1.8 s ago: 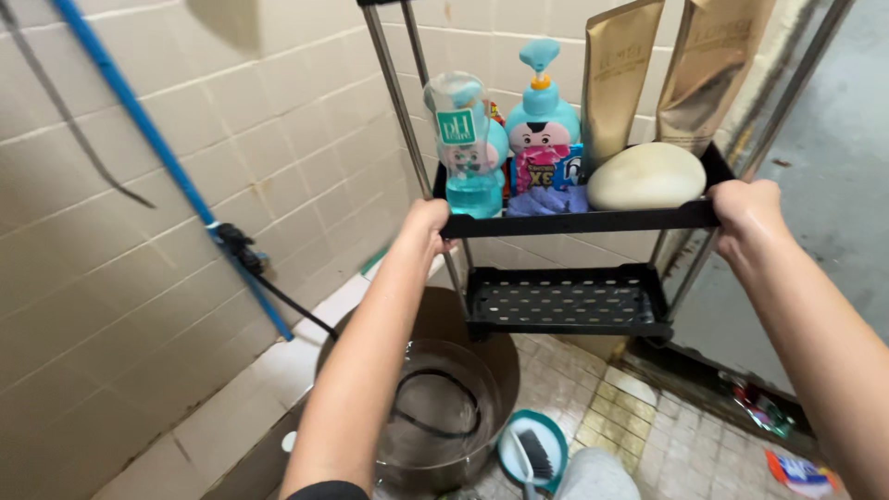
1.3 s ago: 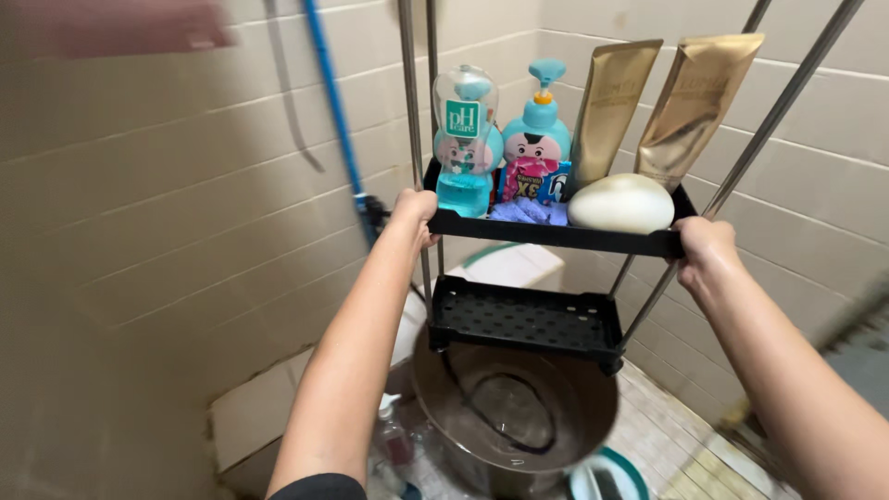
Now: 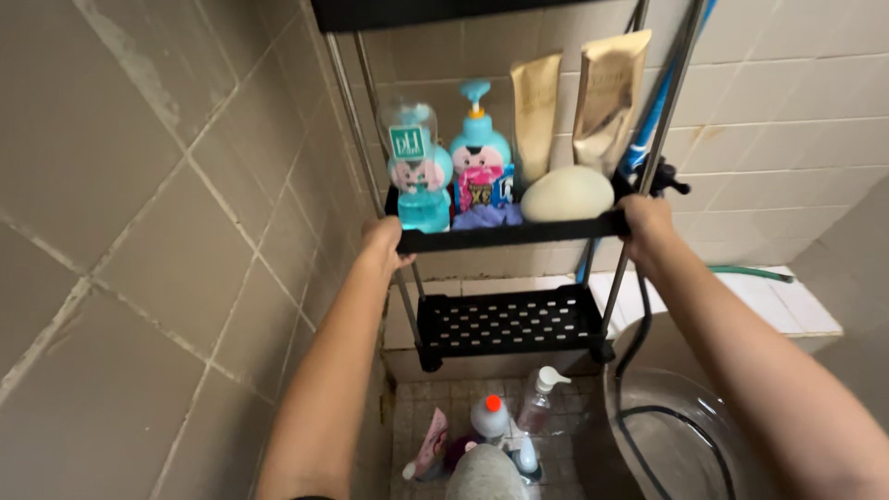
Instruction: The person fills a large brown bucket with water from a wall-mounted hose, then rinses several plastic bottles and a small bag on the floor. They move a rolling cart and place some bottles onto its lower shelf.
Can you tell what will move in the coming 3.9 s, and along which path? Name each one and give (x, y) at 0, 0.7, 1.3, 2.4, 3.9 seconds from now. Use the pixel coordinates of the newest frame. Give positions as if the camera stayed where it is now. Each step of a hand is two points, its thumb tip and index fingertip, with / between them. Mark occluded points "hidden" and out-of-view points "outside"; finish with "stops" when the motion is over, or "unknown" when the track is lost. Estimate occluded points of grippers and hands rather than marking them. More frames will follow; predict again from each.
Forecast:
black tiered rolling cart: (506, 226) (476, 246) (457, 233) stops
left hand: (398, 224)/(400, 219) (387, 252)/(384, 247) (375, 243)/(375, 241) (420, 298)/(401, 278) (481, 424)/(478, 411)
right hand: (619, 201)/(621, 200) (565, 235)/(560, 236) (544, 210)/(535, 209) (521, 377)/(520, 354) (511, 439)/(503, 408)

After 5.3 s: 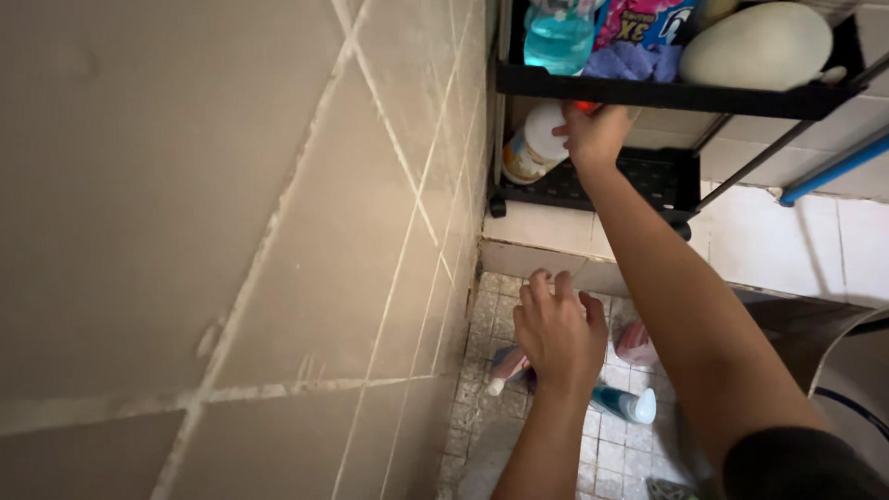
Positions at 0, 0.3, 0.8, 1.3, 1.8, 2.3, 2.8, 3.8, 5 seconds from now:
purple bottle: hidden hidden hidden (598, 379) (662, 182) (577, 154) (598, 154) stops
clear pink pump bottle: (636, 343) (636, 343) (636, 343) (636, 343) (636, 343) (636, 343) (636, 343) (792, 223) (767, 164)
left hand: (583, 296)/(565, 276) (580, 298)/(565, 282) (578, 306)/(563, 290) (588, 305)/(575, 293) (597, 305)/(579, 283) (591, 305)/(580, 284) (612, 323)/(599, 300) (681, 342)/(672, 325) (680, 342)/(666, 328)
right hand: (569, 103)/(586, 101) (544, 123)/(562, 115) (567, 395)/(578, 383) (586, 364)/(607, 357) (672, 169)/(703, 176) (595, 126)/(618, 119) (644, 279)/(654, 261) (816, 170)/(856, 161) (803, 111)/(817, 80)

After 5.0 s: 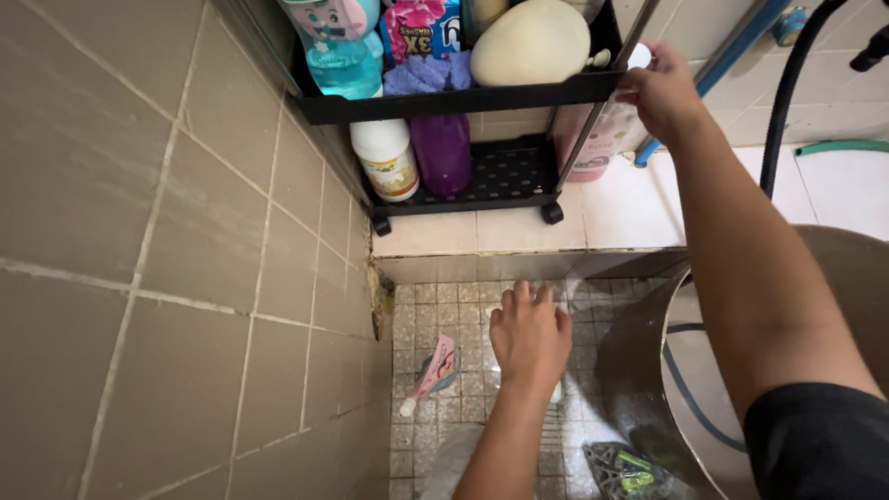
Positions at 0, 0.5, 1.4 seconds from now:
right hand: (625, 71)/(630, 41) (641, 105)/(681, 74) (570, 388)/(564, 378)

